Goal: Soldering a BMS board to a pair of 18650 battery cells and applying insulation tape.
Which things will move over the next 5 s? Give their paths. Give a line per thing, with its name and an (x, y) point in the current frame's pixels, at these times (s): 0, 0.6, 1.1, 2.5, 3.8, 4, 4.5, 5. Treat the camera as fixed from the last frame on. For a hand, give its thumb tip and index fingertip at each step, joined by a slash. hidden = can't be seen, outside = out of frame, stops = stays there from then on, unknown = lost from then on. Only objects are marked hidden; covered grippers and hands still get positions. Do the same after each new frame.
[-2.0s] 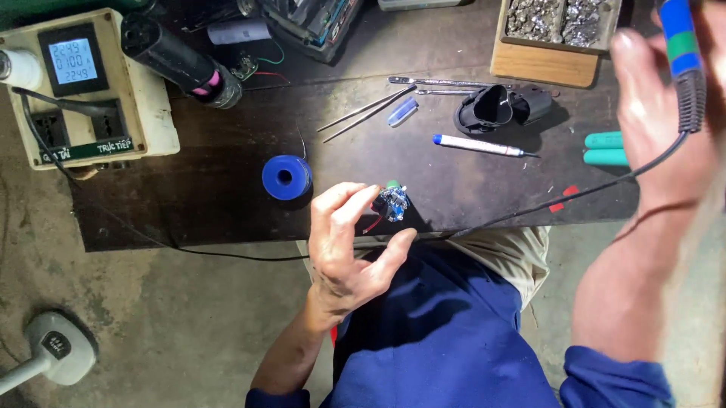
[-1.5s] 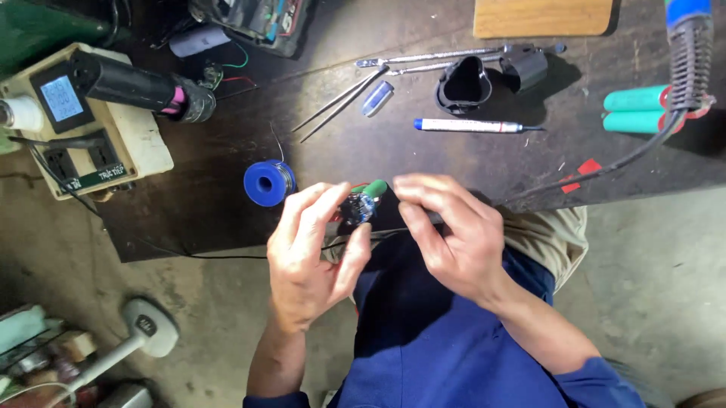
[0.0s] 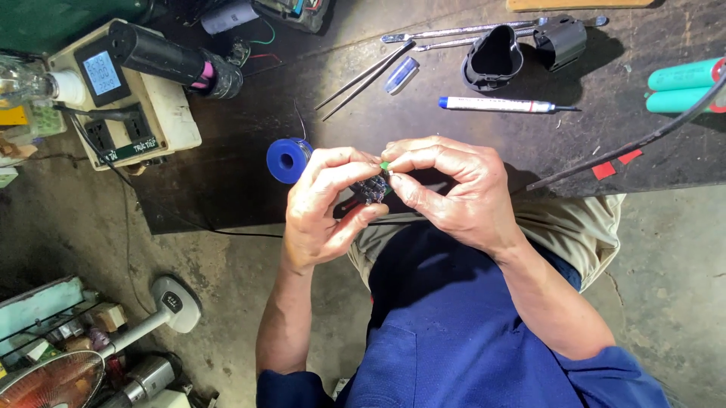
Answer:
left hand: (385, 207)/(375, 165) (397, 208)/(374, 179) (383, 205)/(373, 167) (395, 195)/(384, 161) (377, 198)/(372, 153) (378, 199)/(370, 155) (383, 202)/(376, 159) (385, 203)/(378, 157)
right hand: (390, 180)/(391, 172) (398, 178)/(398, 183) (397, 173)/(389, 165) (400, 166)/(394, 157) (395, 173)/(388, 159) (391, 174)/(387, 161) stops

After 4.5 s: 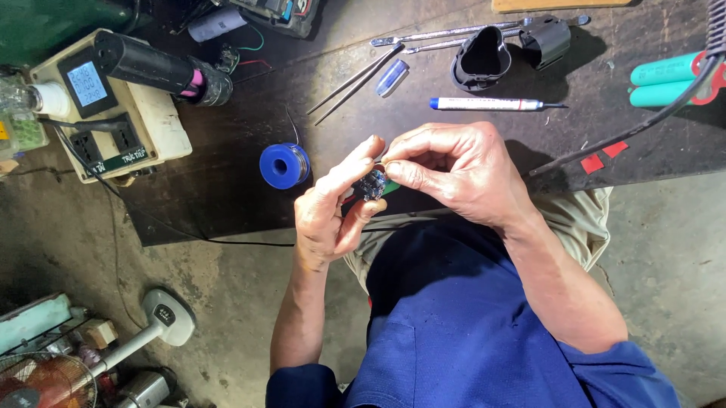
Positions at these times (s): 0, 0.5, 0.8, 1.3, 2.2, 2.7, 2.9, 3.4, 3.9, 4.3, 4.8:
green battery pack with blue BMS board: (374, 182) (375, 183) (378, 184) (379, 188) (386, 183) (390, 186) (392, 186) (392, 185) (382, 188) (373, 186) (371, 188)
left hand: (378, 203)/(369, 160) (381, 203)/(372, 158) (383, 199)/(373, 155) (390, 207)/(378, 158) (393, 206)/(376, 158) (397, 205)/(378, 160) (402, 208)/(381, 160) (403, 204)/(385, 161) (391, 207)/(379, 164) (376, 209)/(345, 146) (368, 210)/(355, 172)
right hand: (388, 171)/(384, 163) (389, 171)/(385, 165) (391, 169)/(388, 166) (392, 176)/(391, 169) (402, 179)/(396, 163) (403, 181)/(401, 177) (403, 179)/(401, 177) (408, 178)/(403, 172) (401, 184)/(391, 169) (393, 196)/(389, 170) (390, 196)/(389, 174)

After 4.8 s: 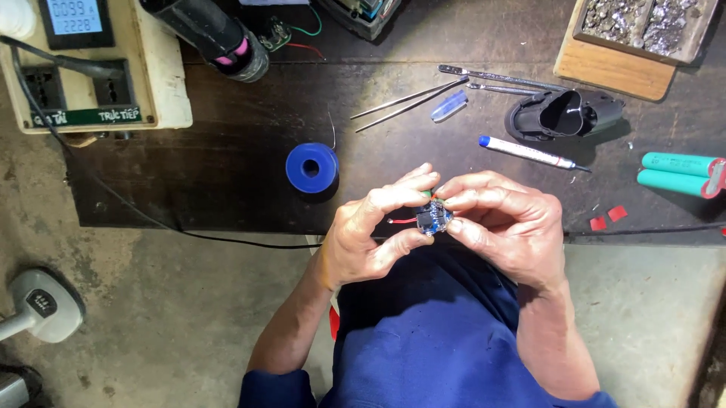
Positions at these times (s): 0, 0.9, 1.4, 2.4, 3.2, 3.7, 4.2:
green battery pack with blue BMS board: (432, 215) (444, 208) (455, 213) (437, 216) (435, 218) (435, 214) (436, 207)
left hand: (430, 239)/(426, 198) (436, 232)/(440, 195) (455, 235)/(449, 201) (440, 237)/(441, 201) (430, 240)/(426, 206) (429, 228)/(421, 193) (440, 229)/(421, 182)
right hand: (443, 226)/(447, 204) (460, 218)/(462, 188) (466, 224)/(474, 215) (451, 222)/(462, 212) (447, 217)/(450, 205) (458, 228)/(458, 210) (454, 211)/(453, 199)

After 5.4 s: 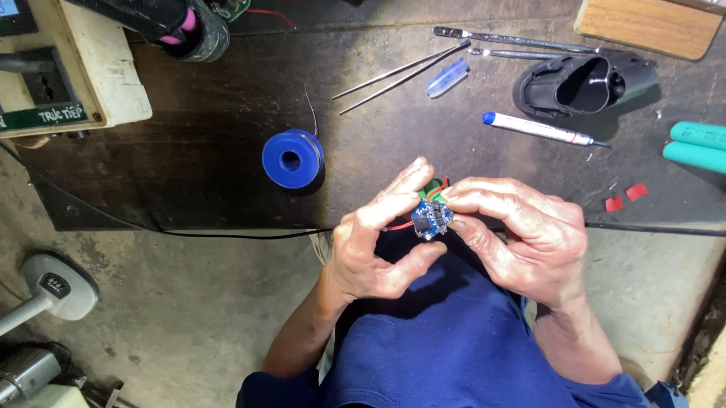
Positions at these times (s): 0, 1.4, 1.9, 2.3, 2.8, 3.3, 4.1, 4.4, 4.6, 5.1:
green battery pack with blue BMS board: (431, 214) (436, 219) (432, 221) (432, 220) (435, 220) (439, 227) stops
blue solder wire spool: (292, 160) (292, 160) (292, 160) (292, 160) (292, 160) (292, 160) (292, 160) (292, 160) (303, 161) (256, 206)
left hand: (443, 245)/(414, 196) (440, 238)/(430, 202) (440, 237)/(427, 203) (436, 235)/(427, 202) (440, 235)/(429, 204) (449, 242)/(427, 211) (450, 252)/(398, 209) (354, 238)/(319, 201) (341, 176)/(287, 135) (291, 201)/(295, 212)
right hand: (453, 215)/(453, 203) (457, 217)/(455, 205) (452, 215)/(450, 211) (453, 214)/(451, 217) (458, 212)/(457, 219) (475, 230)/(461, 227) (548, 307)/(546, 307) outside outside unknown

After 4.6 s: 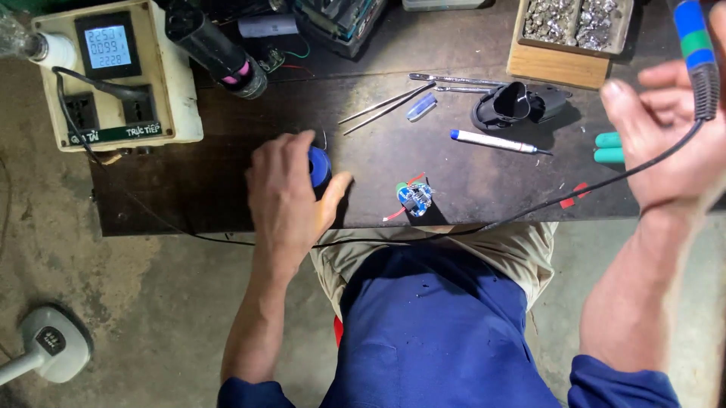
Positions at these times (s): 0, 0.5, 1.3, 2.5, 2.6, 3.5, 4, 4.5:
blue and green soldering iron: (690, 25) (642, 105) (563, 238) (538, 225) (538, 225) (531, 220) (530, 204) (528, 203)
blue solder wire spool: (315, 167) (281, 187) (379, 228) (386, 225) (386, 225) (389, 221) (394, 217) (400, 218)
left hand: (345, 170)/(306, 134) (309, 166)/(312, 172) (398, 193)/(390, 206) (401, 189)/(395, 197) (401, 189)/(394, 198) (402, 183)/(386, 200) (400, 187)/(385, 197) (400, 191)/(385, 199)

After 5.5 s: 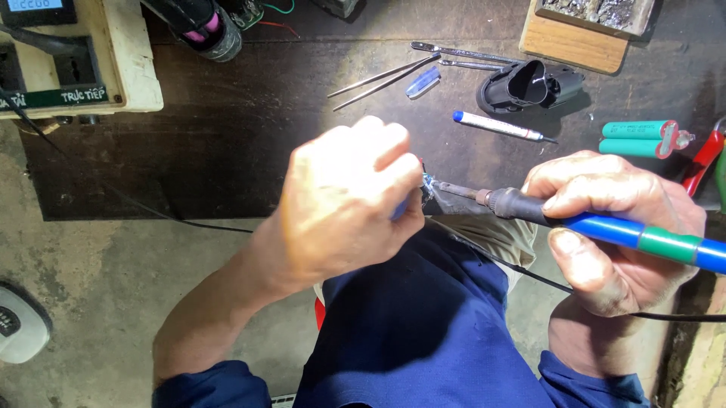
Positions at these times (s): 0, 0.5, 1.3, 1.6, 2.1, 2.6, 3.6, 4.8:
blue and green soldering iron: (579, 221) (580, 222) (662, 269) (593, 236) (585, 233) (580, 233) (599, 240) (478, 181)
green battery pack with blue BMS board: (427, 186) (427, 186) (411, 196) (411, 193) (412, 191) (412, 190) (416, 181) (420, 174)
blue solder wire spool: (400, 209) (358, 177) (304, 137) stops
left hand: (411, 176)/(391, 185) (352, 172)/(343, 122) (419, 199)/(415, 174) (414, 200)/(416, 172) (413, 199)/(415, 170) (413, 199)/(415, 170) (418, 193)/(419, 163) (428, 191)/(423, 156)
right hand: (554, 231)/(554, 202) (555, 232)/(552, 202) (669, 288)/(694, 273) (575, 252)/(573, 217) (568, 245)/(568, 215) (565, 249)/(566, 216) (604, 270)/(621, 251) (432, 179)/(467, 196)

